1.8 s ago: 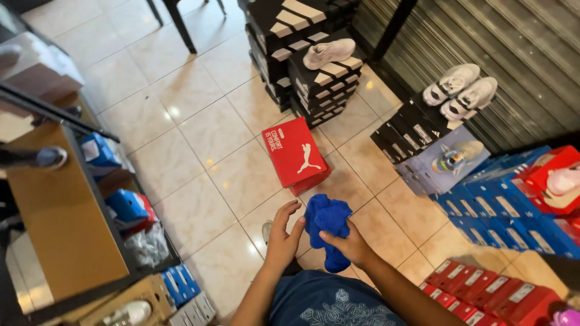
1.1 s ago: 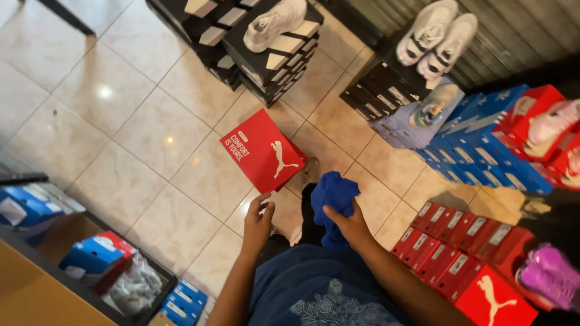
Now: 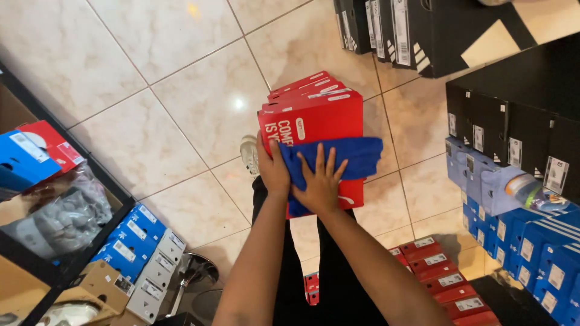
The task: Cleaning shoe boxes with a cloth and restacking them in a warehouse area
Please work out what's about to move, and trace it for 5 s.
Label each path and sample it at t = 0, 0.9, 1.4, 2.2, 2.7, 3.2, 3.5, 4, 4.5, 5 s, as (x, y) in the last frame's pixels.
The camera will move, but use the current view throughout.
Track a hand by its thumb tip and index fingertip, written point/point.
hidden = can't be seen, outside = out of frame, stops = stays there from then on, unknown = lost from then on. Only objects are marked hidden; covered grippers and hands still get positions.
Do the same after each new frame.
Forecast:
blue cleaning cloth: (335, 163) (343, 102) (323, 171) (346, 151) (358, 173) (349, 201) (319, 216) (301, 260) (272, 202) (270, 152)
left hand: (272, 140)/(258, 130) (288, 140)/(257, 133) (269, 141)/(261, 126) (266, 143)/(258, 127) (279, 140)/(255, 129) (288, 137)/(257, 129) (286, 140)/(253, 132) (258, 172)/(234, 155) (251, 199)/(249, 195) (251, 136)/(254, 127)
right hand: (289, 183)/(298, 153) (343, 94)/(348, 84) (307, 202)/(299, 176) (328, 170)/(346, 139) (329, 183)/(353, 158) (343, 202)/(350, 189) (320, 193)/(321, 189) (307, 251)/(307, 227) (335, 166)/(370, 139) (320, 164)/(365, 136)

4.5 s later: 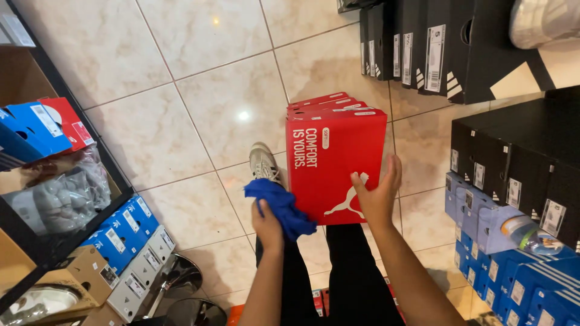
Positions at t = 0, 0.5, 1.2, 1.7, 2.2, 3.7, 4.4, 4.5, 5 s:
blue cleaning cloth: (283, 206) (289, 156) (290, 197) (301, 216) (425, 203) (457, 180) (436, 211) (423, 205) (426, 225)
red Puma shoe box: (333, 168) (334, 166) (334, 164) (342, 185) (382, 182) (359, 173) (366, 173) (359, 174) (365, 170)
left hand: (262, 200)/(261, 196) (275, 138)/(277, 131) (281, 175)/(289, 173) (292, 197)/(289, 182) (423, 213)/(419, 191) (470, 199)/(473, 182) (448, 234)/(441, 220) (422, 221)/(423, 209) (431, 248)/(432, 238)
right hand: (353, 177)/(390, 155) (337, 174)/(384, 153) (337, 172)/(386, 153) (386, 186)/(403, 161) (438, 252)/(440, 211) (450, 221)/(439, 197) (454, 226)/(440, 196) (445, 228)/(436, 205) (457, 233)/(446, 208)

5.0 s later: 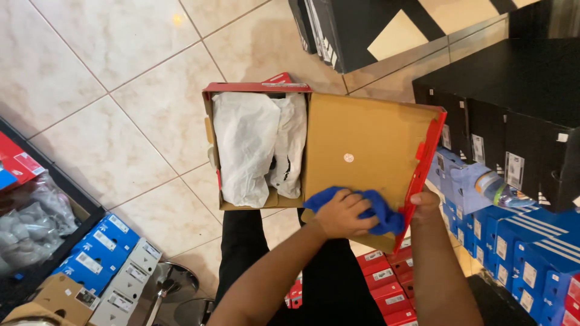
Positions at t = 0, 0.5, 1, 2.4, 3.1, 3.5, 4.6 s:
blue cleaning cloth: (367, 206) (218, 226) (189, 176) outside outside outside outside
red Puma shoe box: (308, 156) (251, 165) (268, 149) outside outside outside outside
left hand: (371, 230)/(376, 218) (212, 229)/(208, 228) (198, 188)/(186, 175) outside outside outside outside
right hand: (409, 207)/(396, 182) (258, 219)/(293, 161) (221, 186)/(233, 150) outside outside outside outside

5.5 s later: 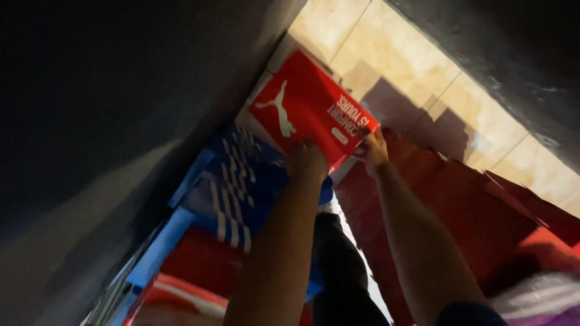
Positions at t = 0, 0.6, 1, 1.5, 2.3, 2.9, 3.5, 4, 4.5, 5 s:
blue cleaning cloth: (324, 190) (311, 175) (322, 188) (343, 214) outside outside outside outside outside outside
red Puma shoe box: (310, 110) (292, 108) (288, 110) (290, 160) hidden hidden hidden hidden hidden hidden
left hand: (315, 146)/(308, 140) (304, 145)/(300, 143) (299, 145)/(293, 145) (351, 190)/(343, 182) outside outside outside outside outside outside
right hand: (359, 131)/(363, 125) (333, 126)/(336, 125) (314, 124)/(325, 123) (362, 210)/(356, 193) outside outside outside outside outside outside

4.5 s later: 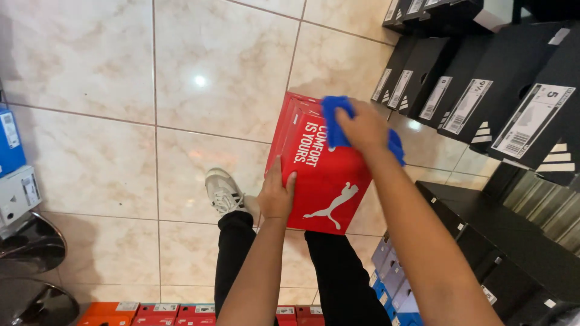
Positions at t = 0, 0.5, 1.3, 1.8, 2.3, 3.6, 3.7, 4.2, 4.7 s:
blue cleaning cloth: (349, 125) (309, 154) (324, 203) (322, 169) (371, 163) (330, 239) (304, 239) (254, 244) (260, 236)
left hand: (295, 175)/(278, 158) (278, 174)/(277, 158) (280, 173)/(278, 154) (279, 172)/(278, 153) (302, 180)/(277, 154) (298, 177)/(272, 155) (298, 177)/(272, 155) (297, 182)/(272, 156) (266, 235)/(248, 220)
right hand: (334, 112)/(345, 103) (290, 172)/(291, 155) (291, 217)/(298, 197) (290, 182)/(303, 158) (357, 162)/(375, 156) (354, 211)/(339, 200) (337, 221)/(323, 205) (264, 236)/(260, 235) (305, 226)/(298, 213)

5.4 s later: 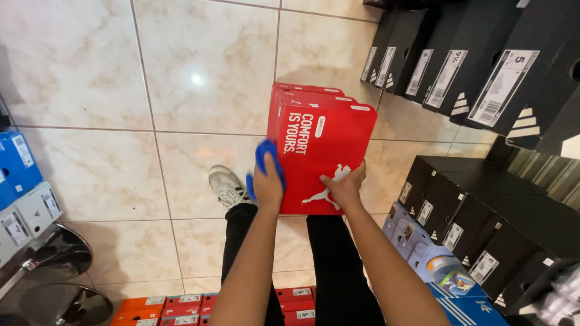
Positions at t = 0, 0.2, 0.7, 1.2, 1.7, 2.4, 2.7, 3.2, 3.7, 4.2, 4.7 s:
blue cleaning cloth: (266, 165) (265, 168) (291, 96) (264, 181) (398, 167) (388, 184) (398, 180) (364, 210) (376, 217) (399, 174) (398, 170)
red Puma shoe box: (324, 158) (323, 161) (324, 158) (322, 163) (360, 180) (352, 173) (337, 177) (339, 174) (337, 174) (343, 170) (342, 174)
left hand: (268, 153)/(263, 155) (267, 151)/(263, 154) (297, 90)/(283, 91) (259, 168)/(259, 169) (405, 173)/(393, 136) (407, 188)/(397, 168) (424, 190)/(412, 166) (375, 229)/(386, 212) (394, 239)/(402, 222) (420, 189)/(409, 164) (421, 190)/(411, 164)
right hand: (320, 178)/(363, 158) (321, 179)/(363, 159) (321, 179)/(360, 160) (323, 182)/(366, 158) (372, 261)/(414, 209) (406, 250)/(427, 203) (402, 250)/(419, 199) (406, 242)/(419, 191) (412, 242)/(422, 191) stops

